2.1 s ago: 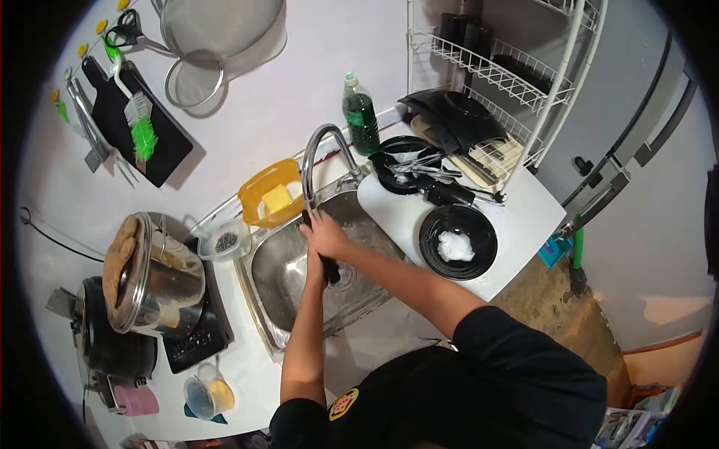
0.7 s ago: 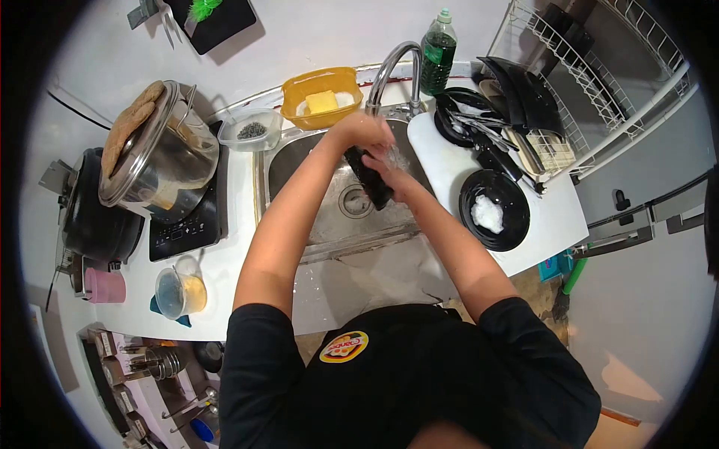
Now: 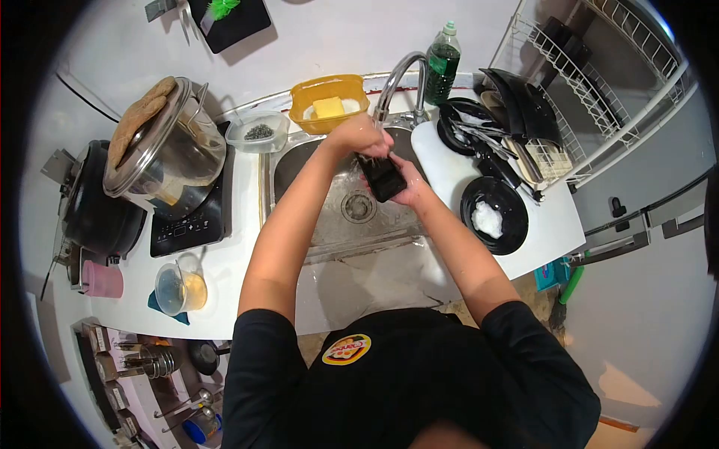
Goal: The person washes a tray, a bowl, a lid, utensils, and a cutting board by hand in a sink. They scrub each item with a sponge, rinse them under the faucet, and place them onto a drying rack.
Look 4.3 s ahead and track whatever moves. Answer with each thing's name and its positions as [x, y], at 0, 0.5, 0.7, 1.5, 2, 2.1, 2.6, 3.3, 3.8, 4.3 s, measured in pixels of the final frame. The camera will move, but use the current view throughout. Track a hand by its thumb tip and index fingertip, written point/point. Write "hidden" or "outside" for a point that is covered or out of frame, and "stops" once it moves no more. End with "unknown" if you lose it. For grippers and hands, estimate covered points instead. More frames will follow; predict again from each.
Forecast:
black cup: [382, 177] [391, 182] [494, 116] [593, 87] [561, 35] hidden hidden hidden hidden hidden
round black bowl: [494, 216] [494, 216] [494, 216] [494, 216] [494, 216] [494, 216] [464, 204] [376, 191] [407, 166] [407, 166]
shallow black dish: [465, 126] [465, 126] [465, 126] [465, 126] [465, 126] [465, 126] [465, 126] [465, 126] [472, 120] [424, 148]
bunch of metal cutlery: [483, 135] [483, 135] [483, 135] [483, 135] [483, 135] [483, 135] [483, 135] [483, 135] [487, 138] [435, 167]
left hand: [386, 147]/[391, 147] [377, 160]/[379, 167] [387, 164]/[394, 171] [393, 177]/[398, 175] [389, 164]/[392, 162] [392, 157]/[393, 155] [430, 199]/[430, 192] [346, 199]/[340, 194] [458, 130]/[454, 126] [396, 164]/[397, 150]
right hand: [386, 156]/[367, 162] [400, 193]/[400, 173] [499, 136]/[500, 116] [600, 92]/[605, 87] [560, 29]/[568, 26] [557, 24]/[568, 16] [411, 120]/[410, 137] [433, 115]/[435, 120] [500, 181]/[517, 147] [492, 200]/[504, 159]

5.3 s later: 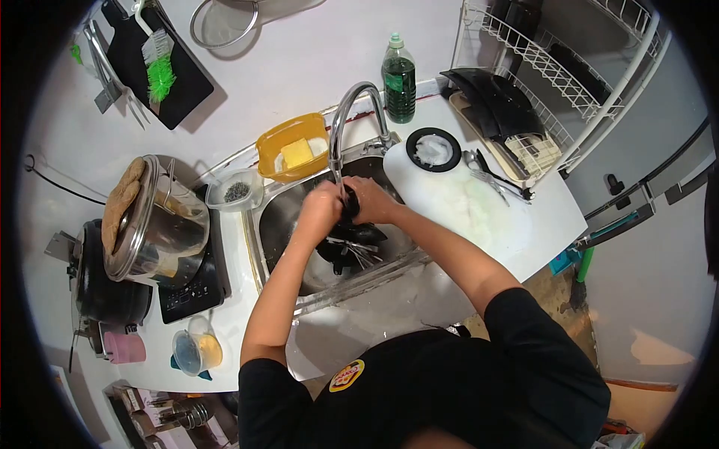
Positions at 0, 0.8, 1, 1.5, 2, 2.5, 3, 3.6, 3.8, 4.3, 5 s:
black cup: [348, 203] [352, 220] [356, 226] [342, 225] [356, 226] [358, 225] [349, 229] [358, 228] [360, 222] [346, 221] [359, 185]
left hand: [334, 206]/[339, 199] [359, 204]/[363, 208] [357, 196]/[364, 196] [361, 212]/[361, 214] [368, 213]/[370, 206] [365, 220]/[370, 214] [353, 215]/[355, 212] [367, 219]/[367, 217] [371, 207]/[372, 209] [351, 189]/[353, 189] [326, 203]/[319, 193]
right hand: [352, 221]/[341, 184] [346, 238]/[345, 200] [352, 213]/[359, 203] [343, 228]/[331, 195] [359, 230]/[343, 201] [353, 234]/[344, 201] [349, 232]/[347, 200] [356, 231]/[347, 201] [356, 220]/[359, 194] [340, 218]/[339, 195] [352, 198]/[361, 169]

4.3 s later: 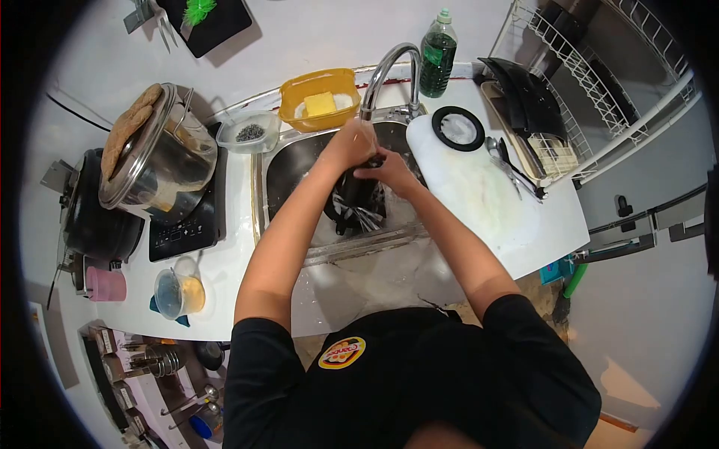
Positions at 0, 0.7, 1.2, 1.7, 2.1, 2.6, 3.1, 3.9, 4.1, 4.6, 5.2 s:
black cup: [364, 176] [382, 144] [381, 172] [559, 14] [587, 46] hidden hidden hidden hidden hidden hidden
black and metal serving spoons: [509, 165] [509, 165] [509, 165] [509, 165] [509, 165] [509, 165] [499, 161] [348, 178] [350, 160] hidden hidden
left hand: [374, 146]/[375, 146] [344, 156]/[338, 146] [385, 141]/[381, 144] [390, 178]/[394, 174] [376, 174]/[377, 165] [385, 182]/[388, 176] [390, 177]/[393, 173] [356, 180]/[356, 180] [363, 193]/[364, 192] [362, 178]/[368, 173] [332, 160]/[329, 152]
right hand: [358, 173]/[361, 150] [372, 157]/[386, 130] [375, 182]/[380, 162] [545, 32]/[581, 16] [575, 52]/[585, 56] [586, 32]/[608, 27] [507, 181]/[512, 171] [348, 167]/[351, 164] [344, 134]/[345, 143] [346, 138]/[344, 149] [343, 146]/[343, 151]

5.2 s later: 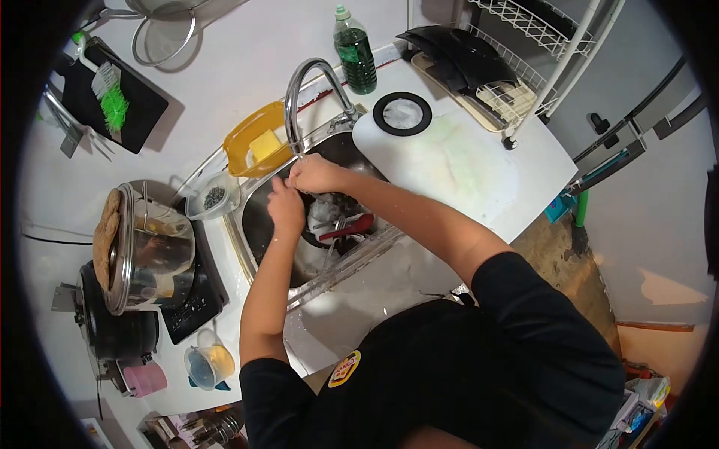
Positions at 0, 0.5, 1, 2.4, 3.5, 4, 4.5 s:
shallow black dish: [337, 214] [337, 206] [342, 180] outside outside hidden hidden
red and black utensil: [349, 228] [349, 228] [349, 228] [349, 228] [349, 228] [349, 228] [328, 213]
left hand: [293, 195]/[288, 188] [338, 216]/[341, 217] [352, 211]/[352, 201] [326, 183]/[327, 183] [338, 190]/[340, 186] [351, 219]/[349, 203] [338, 193]/[334, 181]
right hand: [293, 182]/[295, 185] [338, 173]/[346, 173] [352, 154]/[334, 172] [396, 13]/outside outside outside [293, 184]/[296, 185]

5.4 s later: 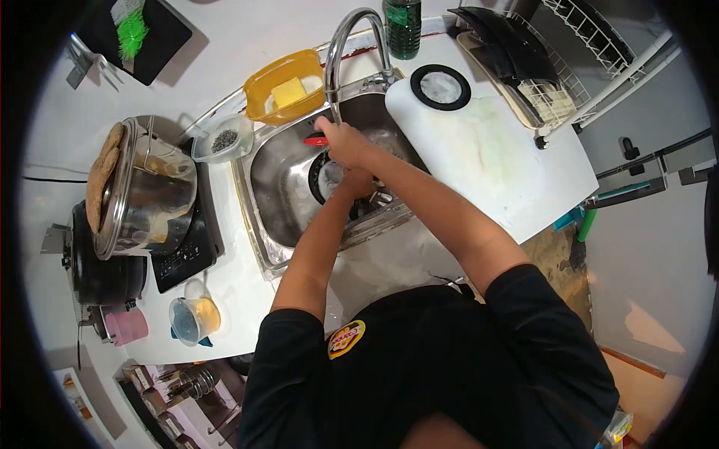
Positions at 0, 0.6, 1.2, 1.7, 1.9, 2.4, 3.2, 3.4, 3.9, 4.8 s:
bunch of metal cutlery: [377, 199] [377, 199] [377, 199] [377, 199] [370, 184] [375, 185] [353, 195] [341, 195] [345, 196] [332, 200]
red and black utensil: [319, 140] [384, 160] [376, 164] [382, 151] [382, 142] [400, 143] [359, 165] [375, 151] [393, 151] [378, 143]
left hand: [377, 181]/[381, 162] [361, 118]/[359, 104] [353, 119]/[359, 126] [346, 185]/[343, 182] [375, 158]/[373, 151] [365, 165]/[359, 152] [346, 178]/[333, 172] [353, 171]/[342, 164] [382, 167]/[376, 153] [356, 170]/[359, 174]
right hand: [333, 142]/[323, 132] [370, 136]/[364, 128] [363, 139]/[364, 136] [372, 123]/[371, 121] [372, 118]/[371, 115] [389, 116]/[388, 112] [335, 135]/[337, 133] [358, 123]/[362, 122] [367, 139]/[373, 123] [359, 152]/[364, 146]

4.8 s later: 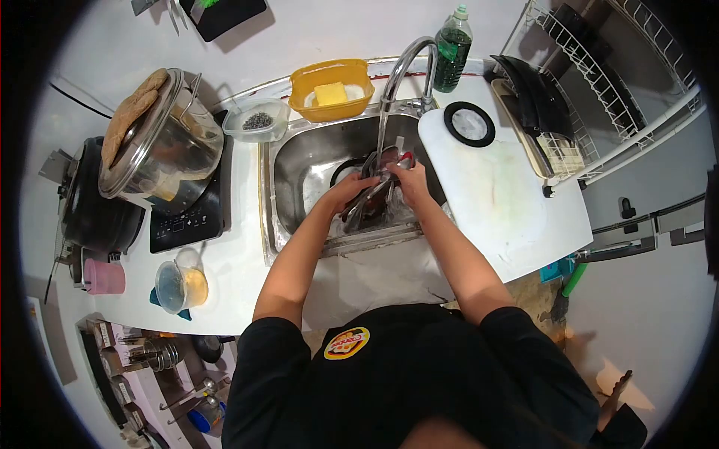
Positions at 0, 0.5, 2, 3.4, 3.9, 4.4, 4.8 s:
bunch of metal cutlery: [368, 196] [382, 189] [364, 180] [393, 163] [393, 150] [410, 174] [484, 152]
red and black utensil: [404, 162] [414, 161] [368, 186] [402, 169] [396, 165] [407, 189] [474, 170]
left hand: [380, 181]/[381, 186] [386, 200]/[388, 192] [377, 178]/[373, 171] [391, 168]/[390, 143] [380, 173]/[375, 153] [394, 194]/[402, 168] [461, 175]/[470, 150]
right hand: [387, 165]/[392, 160] [398, 164]/[400, 156] [371, 134]/[386, 128] [365, 128]/[366, 141] [399, 303]/[440, 262] [389, 245]/[399, 221] [559, 197]/[562, 184]

